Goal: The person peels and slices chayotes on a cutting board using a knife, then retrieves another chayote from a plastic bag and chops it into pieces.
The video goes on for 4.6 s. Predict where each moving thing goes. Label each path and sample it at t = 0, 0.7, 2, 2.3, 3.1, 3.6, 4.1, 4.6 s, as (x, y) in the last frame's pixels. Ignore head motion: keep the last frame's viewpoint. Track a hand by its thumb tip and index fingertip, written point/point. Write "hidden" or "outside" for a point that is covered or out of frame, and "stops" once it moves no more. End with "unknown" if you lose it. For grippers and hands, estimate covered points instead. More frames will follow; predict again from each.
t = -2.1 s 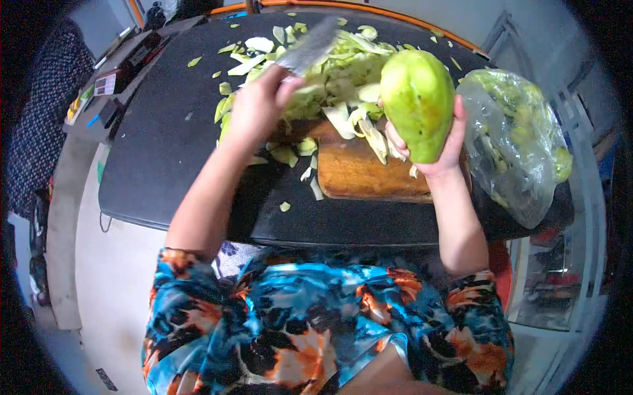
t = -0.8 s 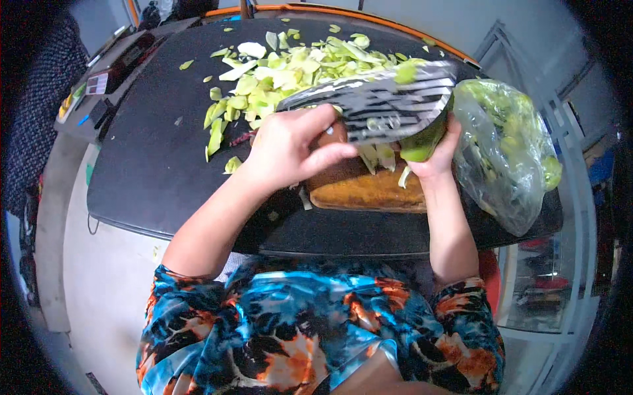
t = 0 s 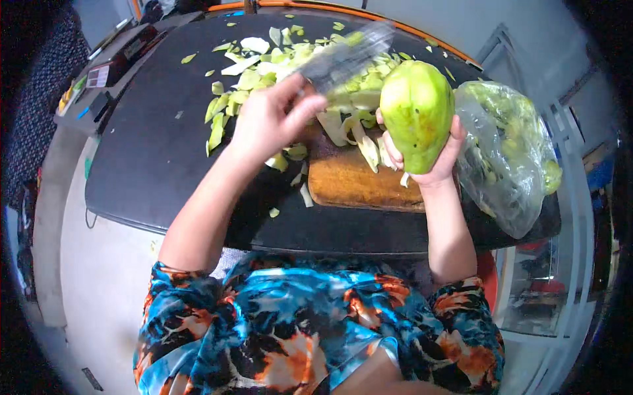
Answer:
green chayote: (416, 115) (383, 94) (403, 83) (404, 120) (413, 76) (419, 73) (440, 105) (431, 62)
striped cleaver with wooden handle: (344, 59) (423, 160) (408, 134) (289, 39) (394, 122) (400, 119) (312, 58) (394, 104)
left hand: (318, 106)/(295, 101) (372, 217)/(364, 168) (374, 184)/(349, 154) (290, 74)/(275, 84) (359, 166)/(333, 143) (362, 164)/(336, 142) (309, 95)/(291, 96) (359, 156)/(331, 131)
right hand: (467, 118)/(402, 91) (437, 126)/(405, 107) (426, 113)/(399, 99) (439, 140)/(389, 103) (434, 119)/(410, 98) (427, 108)/(425, 82) (414, 134)/(449, 86) (449, 111)/(428, 88)

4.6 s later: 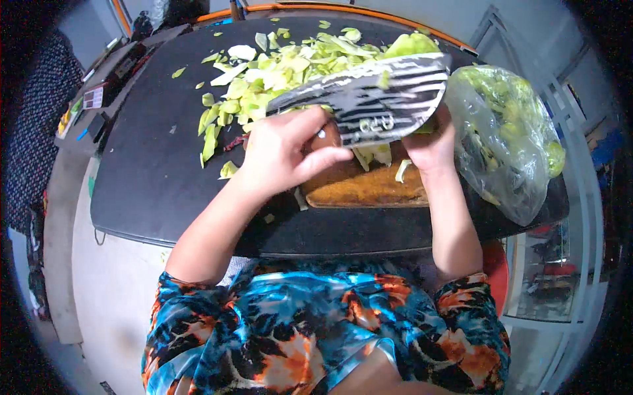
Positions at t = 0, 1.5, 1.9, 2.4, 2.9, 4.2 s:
green chayote: (413, 51) (386, 70) (416, 92) (383, 66) (408, 115) (410, 106)
striped cleaver with wooden handle: (376, 99) (387, 126) (307, 51) (372, 101) (366, 95) (359, 80)
left hand: (345, 156)/(316, 133) (358, 181)/(329, 155) (298, 101)/(278, 102) (341, 146)/(316, 133) (338, 144)/(310, 132) (334, 136)/(305, 127)
right hand: (438, 99)/(414, 79) (415, 111)/(394, 92) (402, 123)/(408, 80) (373, 126)/(406, 76) (434, 92)/(406, 77) (414, 111)/(399, 88)

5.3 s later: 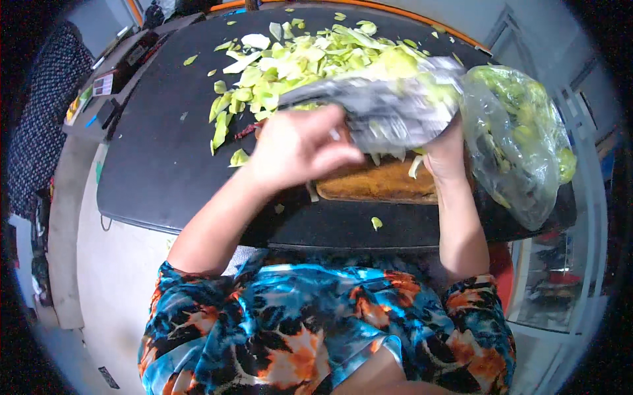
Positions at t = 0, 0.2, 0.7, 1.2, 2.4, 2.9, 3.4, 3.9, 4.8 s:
green chayote: (404, 71) (434, 87) (403, 63) (414, 95) (390, 94) (380, 112) (383, 106) (372, 101) (266, 66)
striped cleaver with wooden handle: (388, 109) (284, 37) (399, 107) (310, 57) (317, 67) (331, 87) (303, 97) (331, 89) (324, 92)
left hand: (349, 141)/(325, 126) (284, 75)/(270, 82) (366, 163)/(334, 140) (303, 86)/(284, 93) (305, 96)/(284, 97) (316, 107)/(307, 94) (347, 140)/(352, 121) (310, 85)/(313, 82) (216, 47)/(281, 39)
right hand: (410, 118)/(429, 69) (421, 129)/(449, 66) (390, 114)/(425, 69) (415, 133)/(412, 82) (386, 127)/(406, 76) (396, 143)/(392, 84) (390, 136)/(394, 79) (394, 129)/(393, 77) (280, 145)/(291, 120)

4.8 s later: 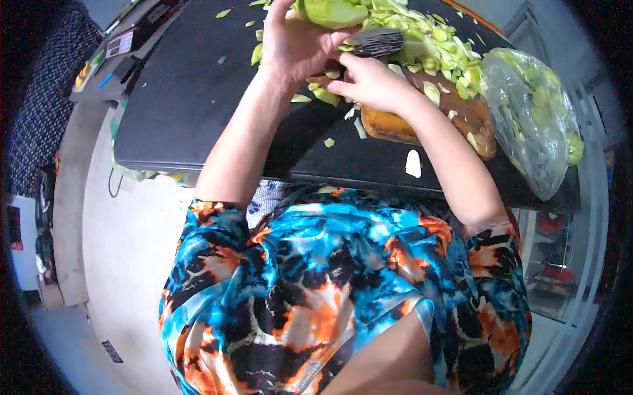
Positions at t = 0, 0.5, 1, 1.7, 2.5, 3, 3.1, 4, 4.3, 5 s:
green chayote: (332, 10) (316, 1) (348, 21) (370, 30) (349, 28) (369, 36) (377, 41) (393, 48) (392, 47) (378, 38)
striped cleaver with wooden handle: (372, 43) (370, 37) (474, 2) (416, 20) (443, 31) (431, 40) (456, 50) (456, 50) (456, 50) (426, 47)
left hand: outside outside (319, 0)/(358, 9) (351, 15)/(377, 24) (310, 13)/(359, 18) (333, 14)/(373, 18) (338, 17)/(379, 24) unknown
right hand: (330, 85)/(338, 65) (344, 59)/(355, 60) (463, 35)/(465, 30) (427, 63)/(431, 64) (436, 49)/(444, 62) (412, 58)/(422, 51) (405, 66)/(413, 55) (401, 64)/(404, 48) (400, 64)/(403, 49) (412, 72)/(419, 52)

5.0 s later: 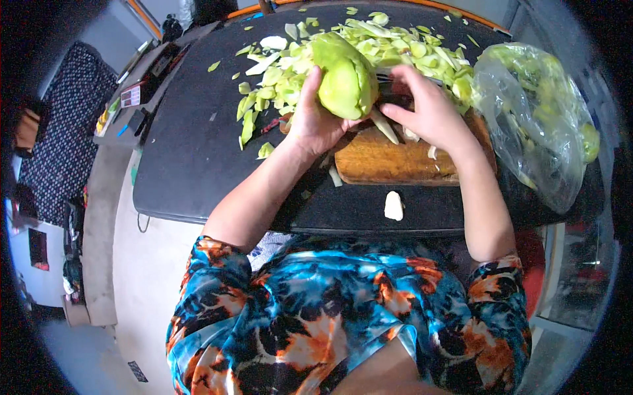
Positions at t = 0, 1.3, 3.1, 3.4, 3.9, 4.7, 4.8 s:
green chayote: (345, 77) (348, 75) (359, 77) (371, 111) (345, 75) (348, 85) (348, 85)
striped cleaver with wooden handle: (388, 79) (349, 132) (359, 127) (444, 48) (359, 123) (339, 150) (338, 149)
left hand: (308, 65)/(354, 67) (320, 66)/(360, 73) (348, 107)/(359, 93) (360, 122)/(362, 87) (299, 81)/(355, 81) (318, 76)/(364, 77) (311, 78)/(363, 78)
right hand: (385, 106)/(391, 81) (377, 178)/(405, 148) (391, 172)/(427, 151) (446, 73)/(457, 85) (394, 171)/(424, 149) (374, 197)/(402, 166) (373, 196)/(402, 166)

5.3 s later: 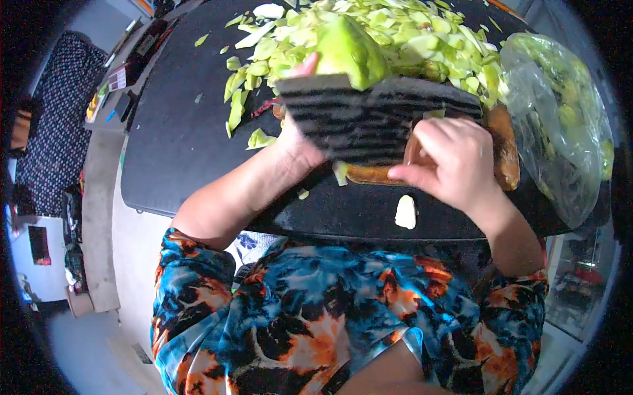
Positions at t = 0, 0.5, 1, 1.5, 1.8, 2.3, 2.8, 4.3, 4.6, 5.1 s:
green chayote: (349, 55) (351, 71) (358, 43) (379, 92) (379, 53) (351, 72) (356, 55) (372, 62) (369, 53) (369, 41)
striped cleaver with wooden handle: (364, 118) (427, 47) (381, 100) (437, 41) (374, 124) (435, 41) (366, 131) (364, 149) (374, 123) (393, 108)
left hand: (309, 50)/(365, 60) (307, 57)/(361, 59) (325, 69)/(365, 75) (344, 103)/(383, 81) (340, 97)/(377, 100) (303, 53)/(369, 53) (308, 58)/(374, 66) (306, 71)/(381, 82) (306, 71)/(383, 81) (335, 83)/(399, 105)
right hand: (388, 175)/(427, 149) (445, 108)/(466, 113) (409, 158)/(445, 147) (467, 109)/(480, 118) (425, 191)/(468, 165) (459, 96)/(472, 109) (404, 194)/(444, 162) (411, 219)/(457, 179) (412, 188)/(453, 164) (443, 183)/(472, 166)

